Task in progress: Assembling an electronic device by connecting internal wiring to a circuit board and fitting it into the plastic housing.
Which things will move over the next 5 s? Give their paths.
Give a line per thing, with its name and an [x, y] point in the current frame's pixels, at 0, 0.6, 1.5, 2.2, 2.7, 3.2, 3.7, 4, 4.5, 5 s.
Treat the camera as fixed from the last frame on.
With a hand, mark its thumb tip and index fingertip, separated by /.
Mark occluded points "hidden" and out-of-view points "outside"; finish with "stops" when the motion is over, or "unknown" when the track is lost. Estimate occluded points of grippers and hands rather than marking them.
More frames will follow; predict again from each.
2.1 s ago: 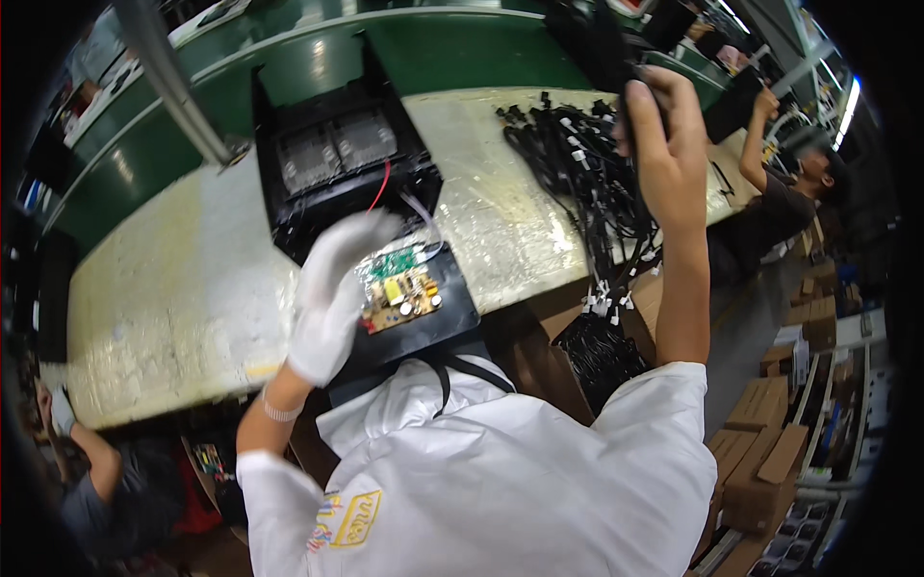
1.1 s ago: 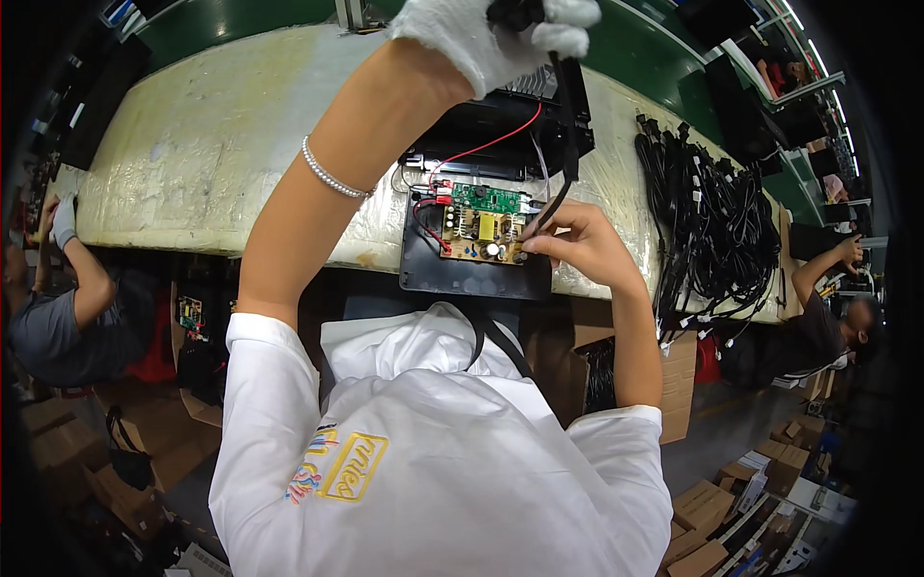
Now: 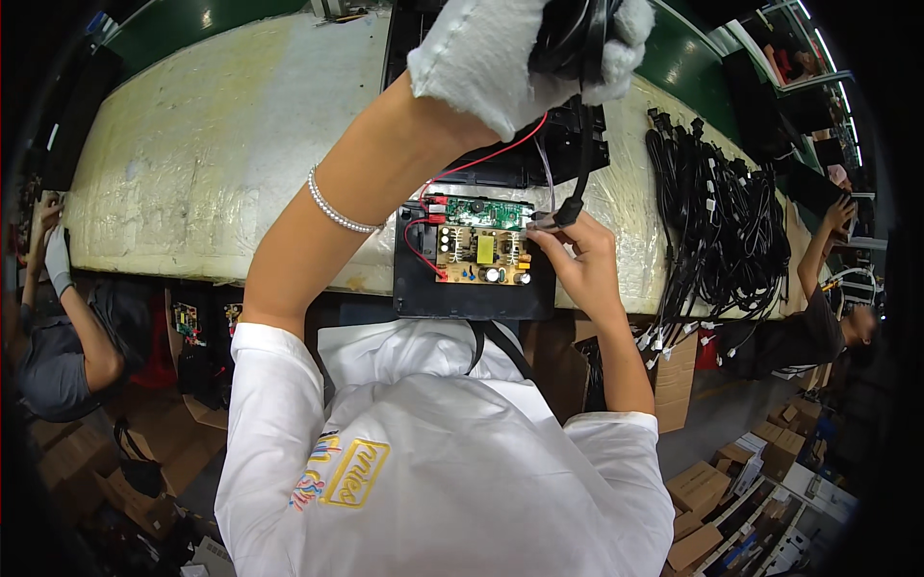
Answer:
bundled black power cord: [577, 43] [571, 19] [541, 22] stops
thin white zip tie: hidden hidden hidden [560, 210] [554, 198] [558, 204] [508, 174] [555, 186] [560, 205] [558, 208]
left hand: outside outside [512, 194]/[517, 191] [508, 185]/[519, 188] [504, 191]/[500, 183] [521, 185]/[513, 184] [490, 195]/[494, 185] [536, 204]/[537, 200] [528, 211]/[563, 196] [518, 219]/[549, 196]
right hand: [538, 236]/[537, 228] [542, 234]/[545, 227] [587, 204]/[590, 197] [574, 208]/[575, 204] [574, 205]/[578, 199] [579, 211]/[582, 205] [530, 207]/[530, 198] [557, 201]/[557, 192] [567, 207]/[572, 201] [567, 210]/[573, 204]

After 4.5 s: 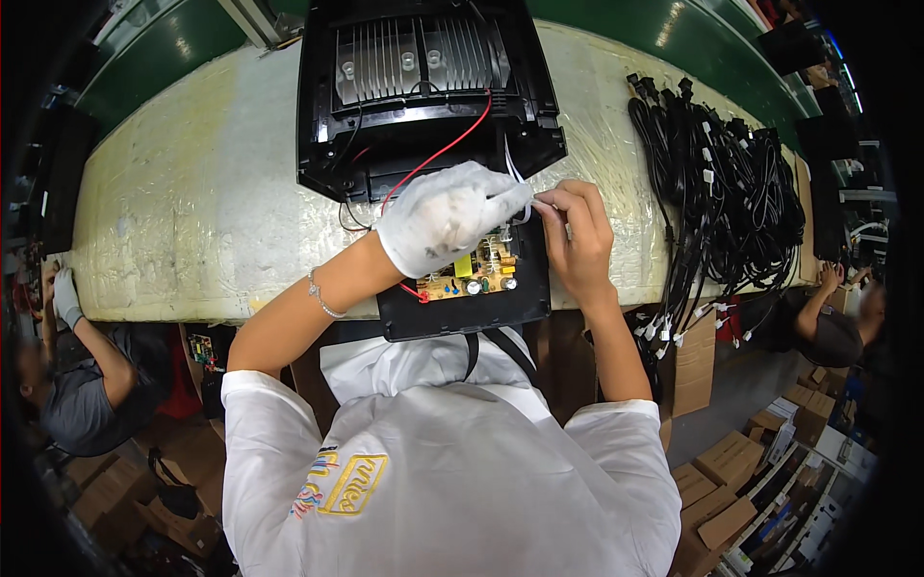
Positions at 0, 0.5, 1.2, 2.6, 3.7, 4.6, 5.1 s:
black cover panel with circuit board: [465, 280] [465, 280] [465, 280] [465, 280] [483, 300] [482, 252] [492, 247]
thin white zip tie: [531, 202] [530, 205] [543, 200] [551, 167] hidden hidden hidden
left hand: [494, 214]/[529, 193] [486, 224]/[517, 193] [501, 214]/[539, 195] [547, 174]/[519, 163] [465, 379]/[478, 368] [431, 240]/[426, 212] [427, 236]/[426, 204]
right hand: [542, 201]/[546, 195] [542, 205]/[546, 198] [544, 200]/[547, 192] [561, 167]/[575, 202] [403, 213]/[376, 214] [469, 196]/[431, 154] [455, 186]/[439, 170]

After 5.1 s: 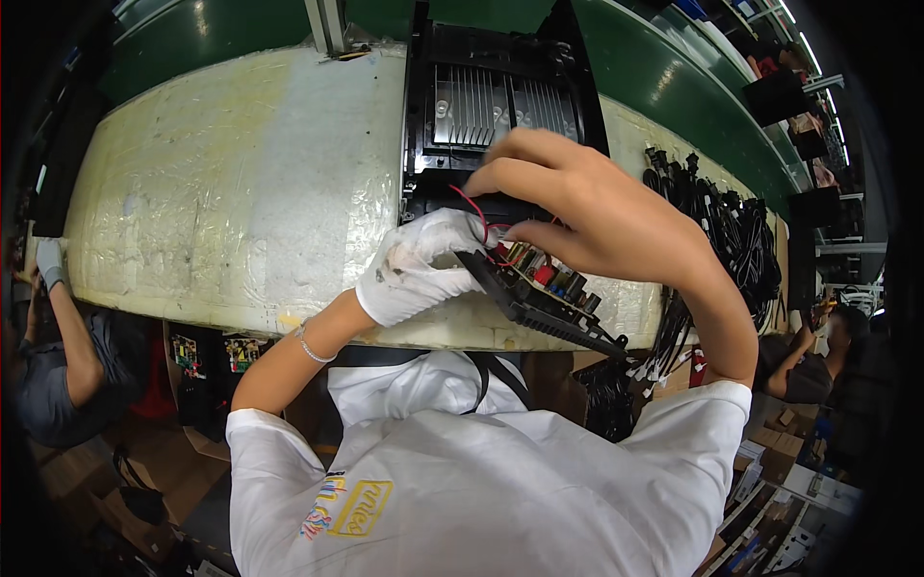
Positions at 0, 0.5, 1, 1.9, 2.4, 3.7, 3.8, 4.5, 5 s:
black plastic housing with heat sink: [505, 115] [505, 115] [505, 115] [505, 115] [505, 115] outside outside stops
black cover panel with circuit board: [543, 293] [541, 297] [540, 297] [548, 294] [615, 317] outside outside stops
left hand: [475, 275]/[478, 245] [470, 284]/[475, 264] [469, 279]/[481, 257] [455, 275]/[477, 257] [477, 249]/[469, 203] outside [494, 4]/outside [468, 121]/[469, 96] [470, 126]/[469, 99]
right hand: [525, 237]/[515, 221] [525, 268]/[511, 259] [530, 274]/[518, 261] [526, 245]/[528, 218] [655, 262]/[692, 243] [570, 50]/[587, 41] [573, 50]/[600, 39] [478, 124]/[480, 99] [479, 125]/[480, 99]

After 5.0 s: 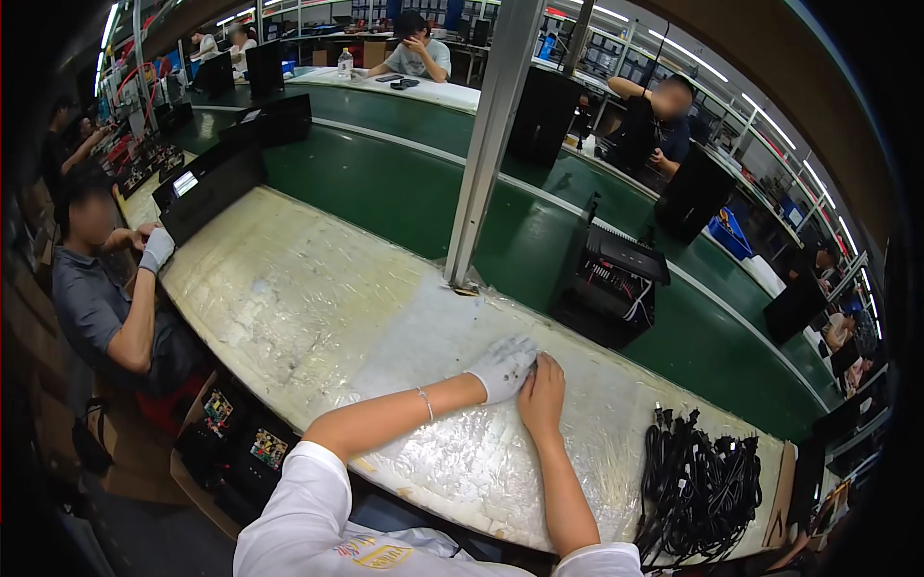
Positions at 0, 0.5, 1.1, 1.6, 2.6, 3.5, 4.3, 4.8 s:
black plastic housing with heat sink: [211, 185] [211, 185] [211, 185] [211, 185] [248, 266] [483, 419] [533, 380] [533, 380]
black cover panel with circuit board: hidden hidden hidden [200, 168] [239, 222] [527, 447] [495, 507] [484, 496]
left hand: [526, 373]/[532, 350] [526, 377]/[534, 355] [531, 375]/[538, 353] [532, 373]/[539, 354] [246, 474]/[256, 463] [485, 398]/[458, 369] [416, 522]/[419, 513] [414, 519]/[425, 483]
right hand: [532, 375]/[539, 355] [532, 381]/[539, 360] [535, 380]/[542, 359] [535, 380]/[543, 358] [278, 278]/[291, 260] [520, 513]/[531, 491] [544, 528]/[549, 511] [665, 501]/[681, 494]

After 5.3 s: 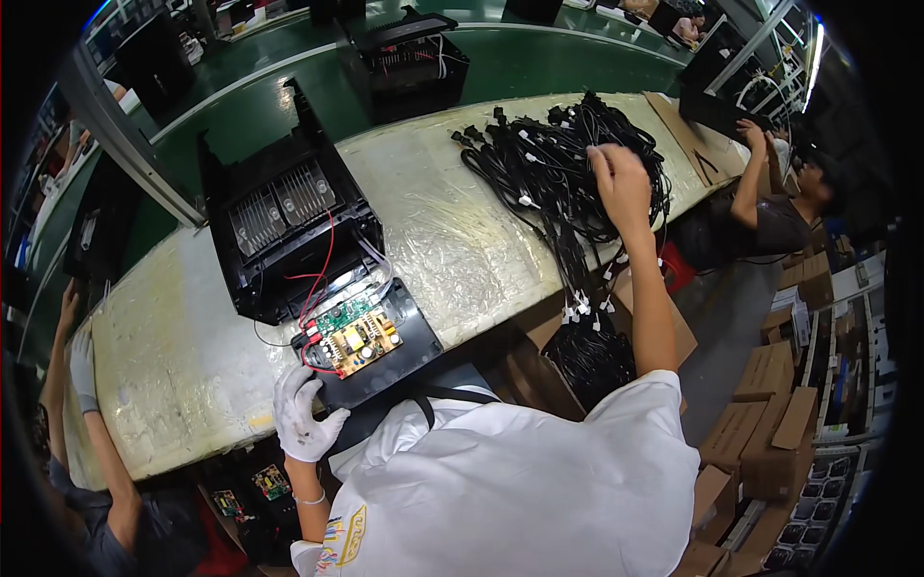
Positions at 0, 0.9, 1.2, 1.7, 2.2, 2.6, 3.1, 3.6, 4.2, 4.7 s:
bundled black power cord: hidden [600, 137] [627, 100] [477, 159] [170, 175] [216, 152] [301, 153] [308, 157] [292, 156] [313, 169]
left hand: [352, 408]/[317, 381] [322, 387]/[311, 366] [321, 381]/[310, 364] [361, 276]/[341, 207] [88, 217]/[120, 177] [109, 134]/[147, 117] [156, 140]/[205, 136] [176, 147]/[221, 144] [268, 137]/[287, 156] [338, 257]/[334, 252]
right hand: [592, 157]/[597, 157] [588, 160]/[620, 151] [625, 115]/[640, 113] [472, 172]/[481, 139] [373, 265]/[355, 275] [380, 280]/[361, 290] [389, 291]/[384, 283] [391, 299]/[390, 292] [473, 230]/[471, 222] [437, 222]/[435, 215]

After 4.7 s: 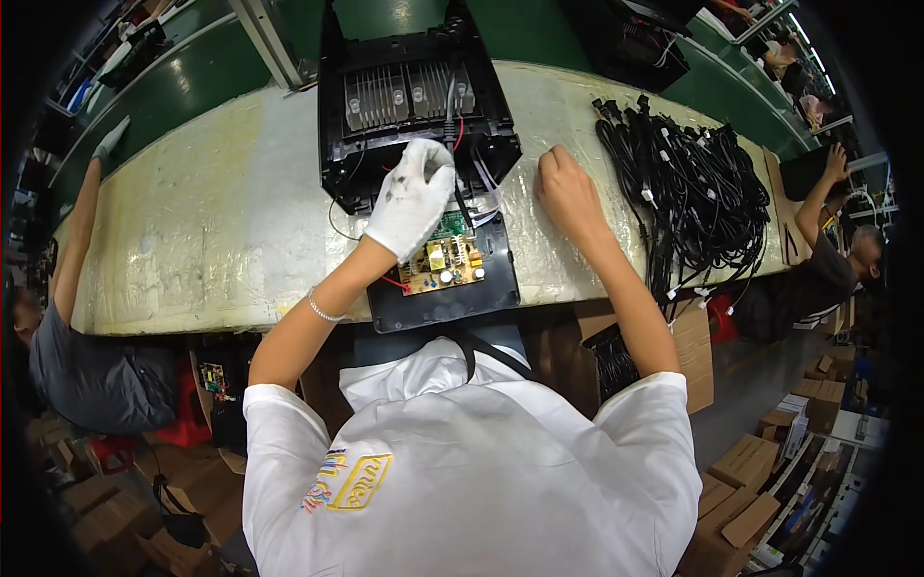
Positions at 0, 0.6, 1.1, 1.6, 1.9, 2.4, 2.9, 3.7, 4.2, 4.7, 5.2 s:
left hand: [444, 169]/[441, 163] [452, 192]/[467, 191] [478, 203]/[482, 200] [475, 201]/[475, 199] [472, 200]/[472, 195] [478, 198]/[470, 194] [490, 200]/[487, 197] [479, 200]/[495, 163] [469, 195]/[466, 191] [499, 211]/[498, 203] [471, 193]/[500, 183]
right hand: [547, 177]/[548, 169] [549, 193]/[551, 181] [503, 201]/[501, 203] [521, 209]/[523, 204] [524, 202]/[527, 198] [495, 219]/[490, 218] [496, 208]/[492, 184] [514, 203]/[514, 196] [502, 197]/[497, 190] [498, 204]/[496, 192] [508, 203]/[506, 194]

